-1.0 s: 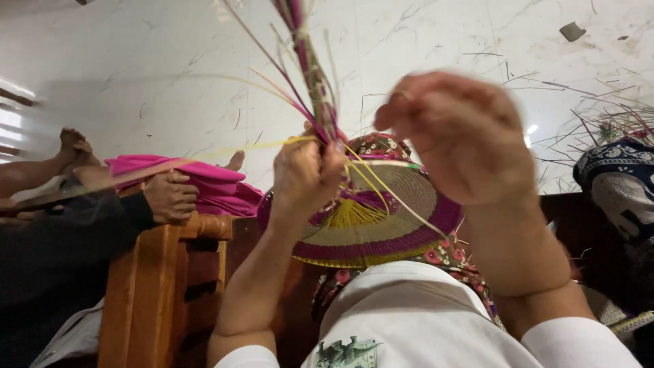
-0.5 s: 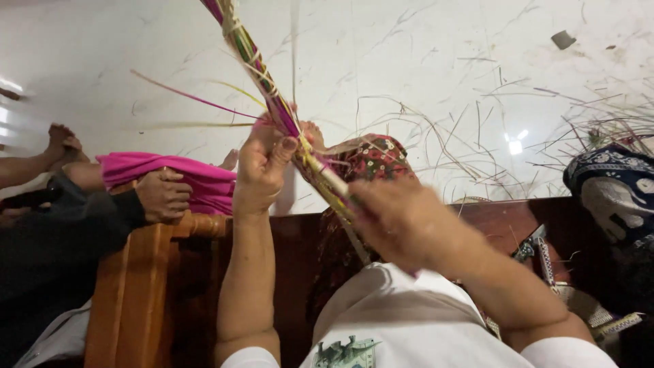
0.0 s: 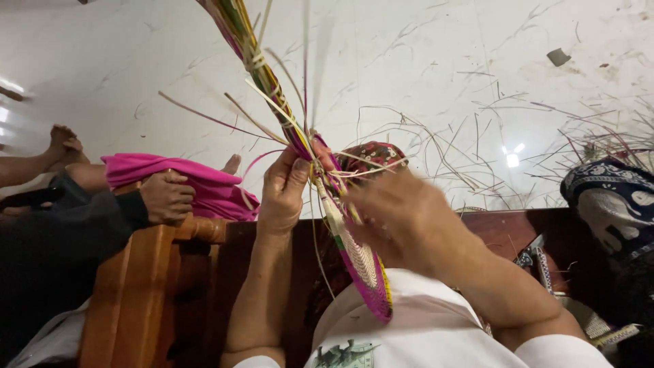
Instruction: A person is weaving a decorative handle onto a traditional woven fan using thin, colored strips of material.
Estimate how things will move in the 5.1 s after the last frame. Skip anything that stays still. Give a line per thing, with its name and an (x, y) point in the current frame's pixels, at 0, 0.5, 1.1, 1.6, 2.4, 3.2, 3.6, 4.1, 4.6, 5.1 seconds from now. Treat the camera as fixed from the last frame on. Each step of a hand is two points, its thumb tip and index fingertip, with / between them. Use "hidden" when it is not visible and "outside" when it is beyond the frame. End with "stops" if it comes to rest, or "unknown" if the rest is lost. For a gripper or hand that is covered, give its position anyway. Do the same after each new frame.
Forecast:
woven fan with colored strip handle: (329, 188) (331, 187) (347, 184) (350, 181) (349, 187) (351, 184) (346, 185) (343, 186) (344, 187) (314, 181)
left hand: (307, 159)/(324, 155) (313, 160)/(324, 143) (340, 156)/(343, 145) (339, 156)/(347, 148) (338, 151)/(346, 148) (337, 164)/(331, 175) (335, 156)/(331, 174) (333, 154)/(317, 173) (324, 169)/(321, 172) (281, 153)/(284, 120)
right hand: (340, 222)/(343, 205) (336, 153)/(337, 151) (349, 160)/(341, 157) (345, 144)/(345, 133) (354, 183)/(345, 174) (347, 138)/(345, 123) (342, 179)/(342, 174) (345, 168)/(344, 160) (351, 145)/(346, 148) (362, 158)/(354, 143)

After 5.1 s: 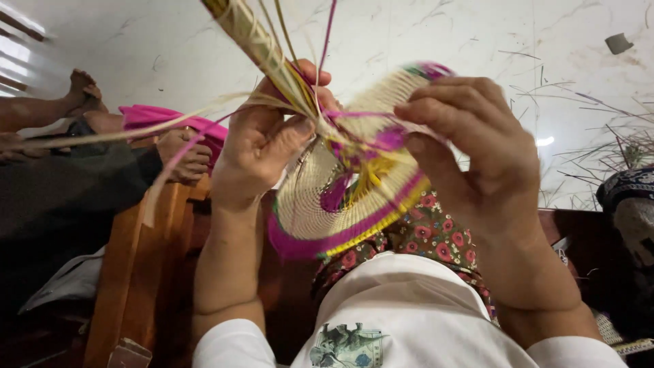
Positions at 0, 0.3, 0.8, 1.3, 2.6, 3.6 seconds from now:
woven fan with colored strip handle: (347, 155) (363, 172) (369, 179) (362, 180) (368, 178) (367, 175)
left hand: (314, 121)/(322, 83) (352, 147)/(364, 102) (353, 157)/(366, 137) (345, 156)/(351, 130) (354, 149)/(352, 137) (350, 138)/(346, 144)
right hand: (406, 135)/(399, 117) (373, 142)/(374, 112) (395, 114)/(403, 113) (376, 144)/(380, 113) (357, 121)/(369, 98) (356, 178)/(351, 177)

